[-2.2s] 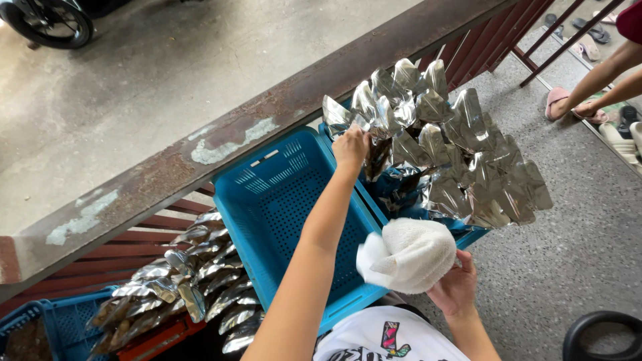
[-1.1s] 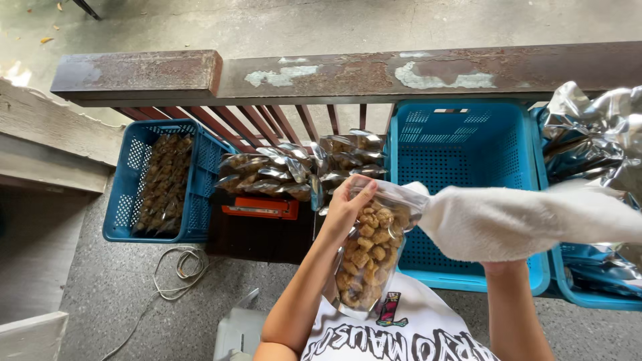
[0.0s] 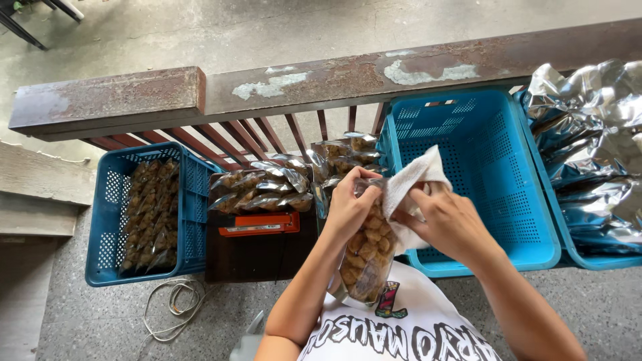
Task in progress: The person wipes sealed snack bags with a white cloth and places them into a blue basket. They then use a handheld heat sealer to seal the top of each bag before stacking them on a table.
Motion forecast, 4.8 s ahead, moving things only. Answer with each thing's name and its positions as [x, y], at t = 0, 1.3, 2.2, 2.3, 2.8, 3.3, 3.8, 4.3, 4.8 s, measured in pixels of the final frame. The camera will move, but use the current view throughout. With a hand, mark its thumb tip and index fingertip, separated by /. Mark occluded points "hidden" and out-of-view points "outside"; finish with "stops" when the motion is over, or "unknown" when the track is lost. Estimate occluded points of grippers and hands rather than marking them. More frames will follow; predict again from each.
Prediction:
white cloth: [413, 191] [377, 176] [404, 185] [414, 180] [386, 157] [404, 182] [403, 196] [428, 166] [398, 175]
clear-front foil snack bag: [367, 246] [370, 246] [364, 231] [369, 229] [366, 224] [344, 204] [350, 209] [377, 200] [358, 185]
left hand: [376, 188]/[377, 179] [367, 178]/[376, 177] [358, 165]/[364, 165] [355, 164]/[355, 169] [386, 182]/[384, 166] [344, 149]/[346, 152] [350, 149]/[356, 151] [348, 142]/[352, 145] [364, 154]/[359, 129]
right hand: [399, 223]/[411, 196] [382, 203]/[380, 188] [408, 189]/[410, 177] [434, 161]/[425, 160] [385, 190]/[389, 171] [402, 194]/[421, 195] [398, 184]/[395, 175] [398, 171]/[403, 158] [376, 206]/[365, 204]

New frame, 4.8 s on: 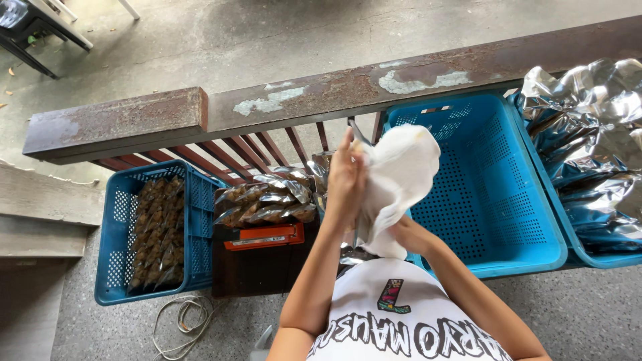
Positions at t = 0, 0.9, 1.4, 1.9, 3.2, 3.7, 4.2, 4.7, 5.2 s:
white cloth: [399, 180] [380, 174] [390, 201] [389, 211] [442, 204] [373, 203] [307, 202] [244, 201] [284, 185]
clear-front foil snack bag: [359, 191] [340, 159] [321, 157] [336, 162] [199, 189] [219, 198] [217, 202] [214, 194] [214, 194]
left hand: [362, 161]/[357, 138] [350, 188]/[367, 188] [290, 162]/[318, 134] [297, 157]/[334, 146] [170, 178]/[170, 177] [186, 190]/[190, 188] [194, 197]/[194, 191] [200, 201]/[188, 199] [278, 178]/[275, 170]
right hand: [379, 212]/[369, 210] [363, 184]/[362, 175] [375, 212]/[375, 192] [372, 248]/[368, 205] [459, 181]/[467, 181] unknown

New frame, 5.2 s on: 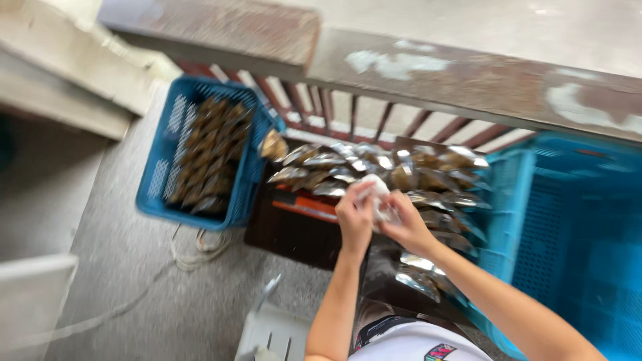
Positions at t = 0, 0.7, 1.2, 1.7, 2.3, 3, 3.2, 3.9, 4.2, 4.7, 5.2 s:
white cloth: [375, 201] outside outside outside outside outside outside outside outside outside outside
left hand: [374, 194]/[374, 184] outside outside outside outside outside outside outside outside outside outside
right hand: [379, 224]/[381, 205] outside outside outside outside outside outside outside outside outside outside

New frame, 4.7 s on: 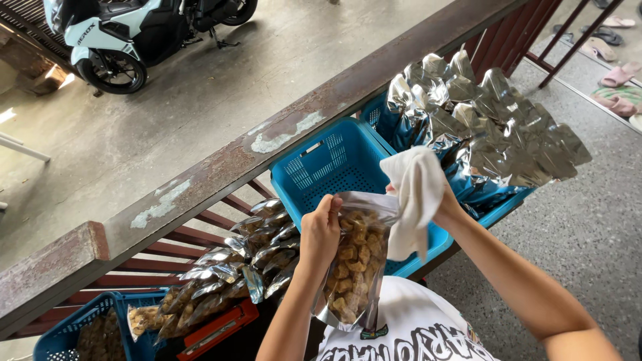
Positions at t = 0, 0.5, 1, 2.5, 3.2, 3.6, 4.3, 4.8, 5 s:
white cloth: [413, 196] [371, 215] [367, 210] [354, 196] [347, 177] [343, 194] [342, 215] [344, 233] [349, 214]
clear-front foil snack bag: [356, 259] [354, 265] [352, 260] [331, 193] [324, 164] [296, 153] [287, 178] [296, 187] [307, 174]
left hand: [339, 199]/[338, 199] [343, 204]/[352, 191] [343, 203]/[352, 193] [319, 185]/[312, 161] [330, 207]/[322, 174] [300, 184]/[290, 164] [284, 195]/[275, 177] [267, 194]/[288, 175] [278, 182]/[261, 166]
right hand: [391, 192]/[385, 182] [362, 204]/[357, 192] [364, 205]/[365, 190] [360, 212]/[343, 197] [332, 203]/[336, 188] [333, 228]/[328, 211] [334, 239]/[333, 224] [352, 205]/[339, 205] [348, 218]/[343, 210]

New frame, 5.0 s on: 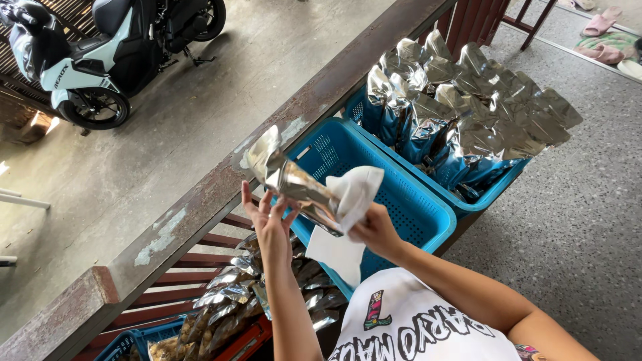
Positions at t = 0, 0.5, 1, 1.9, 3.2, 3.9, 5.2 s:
white cloth: [348, 216] [338, 206] [337, 227] hidden [350, 247] [350, 247] hidden
clear-front foil snack bag: [296, 186] [317, 193] [278, 189] [329, 211] [259, 331] outside outside
left hand: [268, 198]/[250, 184] [310, 219]/[305, 184] [260, 213]/[260, 187] [288, 208]/[312, 185] [250, 334]/[243, 325] outside outside
right hand: [344, 222]/[338, 215] [319, 223]/[321, 177] [327, 242]/[326, 213] [376, 205]/[365, 191] [285, 340]/[279, 313] outside/[250, 355] outside

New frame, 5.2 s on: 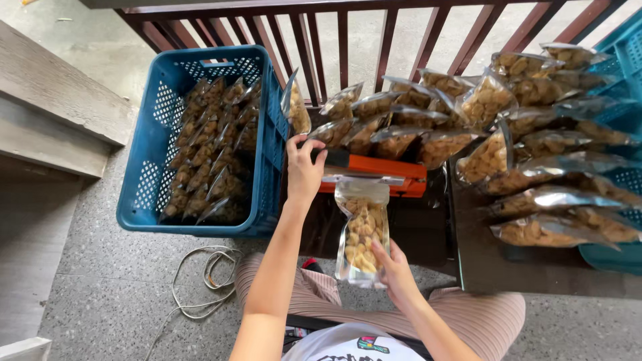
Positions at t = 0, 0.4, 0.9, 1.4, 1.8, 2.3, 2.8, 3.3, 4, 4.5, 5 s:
clear-front foil snack bag: [362, 231] [353, 209] [354, 209] stops
left hand: [324, 154]/[319, 146] [320, 148]/[318, 139] [318, 137]/[315, 142] [311, 143]/[308, 148] [305, 145]/[307, 149] stops
right hand: [375, 242]/[370, 236] [356, 215]/[356, 212] [356, 213]/[357, 209] [362, 211]/[362, 209] [362, 211]/[361, 210] [361, 212]/[362, 209] [362, 212]/[362, 210] [363, 213]/[364, 209] stops

